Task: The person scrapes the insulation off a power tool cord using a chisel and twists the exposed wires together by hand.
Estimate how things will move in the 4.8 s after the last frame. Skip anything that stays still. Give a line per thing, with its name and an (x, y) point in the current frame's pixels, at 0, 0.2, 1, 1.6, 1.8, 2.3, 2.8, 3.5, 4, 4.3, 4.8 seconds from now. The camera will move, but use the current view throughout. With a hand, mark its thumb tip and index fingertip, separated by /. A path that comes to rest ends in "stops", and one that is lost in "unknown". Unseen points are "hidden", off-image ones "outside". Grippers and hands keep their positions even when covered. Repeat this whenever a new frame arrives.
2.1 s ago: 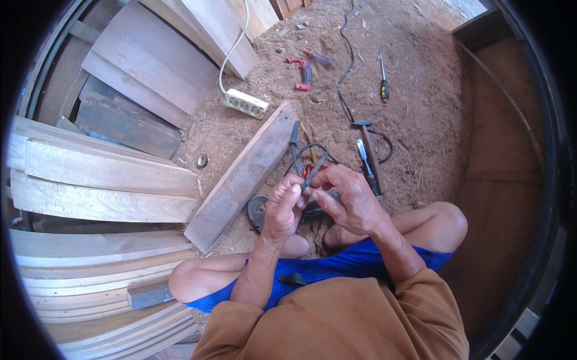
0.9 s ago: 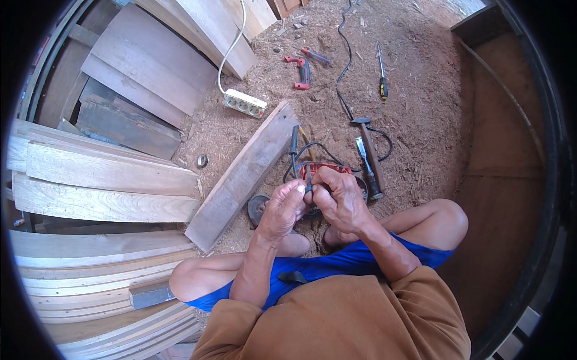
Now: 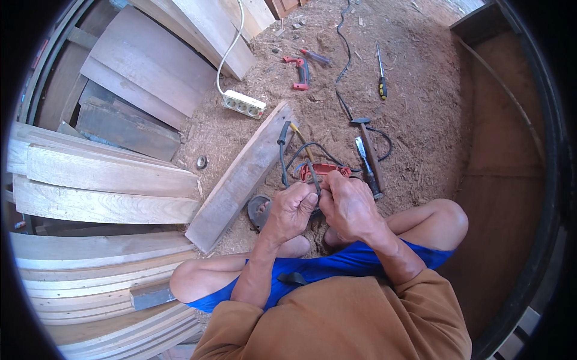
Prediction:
black power tool cord: (282, 158) (283, 159) (298, 163) (291, 164) (293, 164) (295, 164) (304, 168) (310, 165) (297, 161) stops
left hand: (317, 195)/(312, 200) (315, 195)/(311, 199) (306, 187)/(307, 198) (313, 188)/(315, 202) (315, 191)/(322, 202) (312, 187)/(319, 198) (302, 189)/(303, 208) (301, 182)/(309, 192) (308, 186)/(307, 191) stops
right hand: (325, 193)/(328, 187) (319, 200)/(326, 193) (318, 199)/(321, 190) (322, 198)/(325, 194) (321, 201)/(328, 195) (319, 199)/(326, 191) (356, 161)/(363, 162) (330, 163)/(323, 169) (315, 186)/(317, 190) stops

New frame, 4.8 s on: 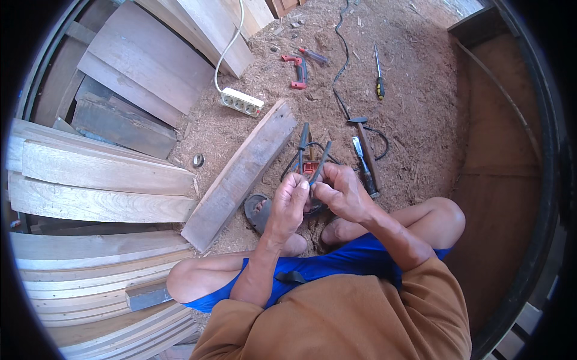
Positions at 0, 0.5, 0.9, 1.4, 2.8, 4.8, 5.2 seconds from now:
black power tool cord: (301, 159) (289, 158) (297, 159) (287, 158) (290, 162) (312, 158) (311, 162)

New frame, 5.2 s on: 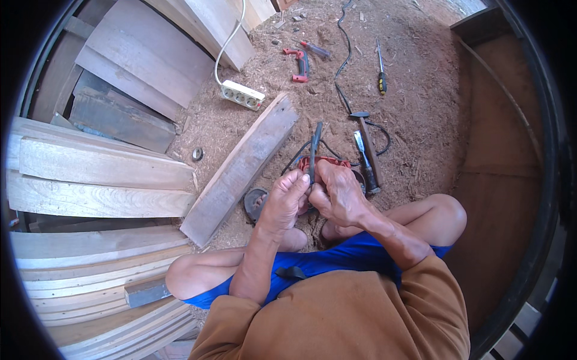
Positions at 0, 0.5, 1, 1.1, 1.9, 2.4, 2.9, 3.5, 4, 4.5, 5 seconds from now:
black power tool cord: (313, 157) (316, 155) (291, 153) (281, 152) (269, 153) (273, 153) (270, 151) (266, 151) (271, 152) (271, 149) (279, 151)
left hand: (306, 174)/(309, 184) (300, 173)/(304, 183) (305, 187)/(310, 184) (305, 186)/(309, 182) (307, 185)/(303, 180) (308, 185)/(305, 181) (305, 183)/(303, 179) (309, 186)/(307, 182) (307, 183)/(307, 179) (304, 176)/(304, 174) (309, 183)/(311, 180)
right hand: (317, 188)/(323, 182) (314, 176)/(318, 182) (330, 180)/(326, 172) (330, 182)/(325, 173) (318, 186)/(316, 176) (316, 186)/(318, 180) (317, 179)/(317, 178) (317, 186)/(320, 180) (317, 183)/(319, 177) (321, 176)/(318, 166) (318, 181)/(308, 171)

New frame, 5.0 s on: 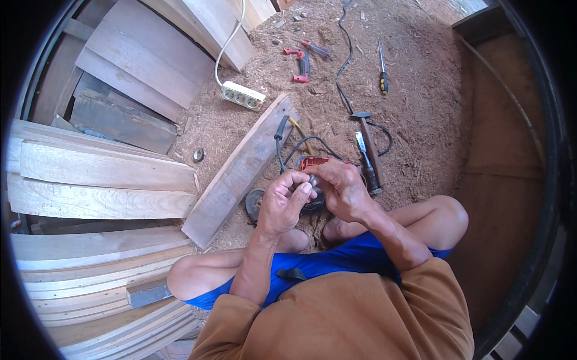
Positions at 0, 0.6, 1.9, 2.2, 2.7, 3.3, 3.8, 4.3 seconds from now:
right hand: (318, 183)/(308, 173) (319, 181)/(314, 168) (320, 182)/(317, 181) (318, 187)/(318, 180) (318, 193)/(318, 184) (317, 187)/(323, 182) (323, 180)/(323, 172) (317, 182)/(315, 177)

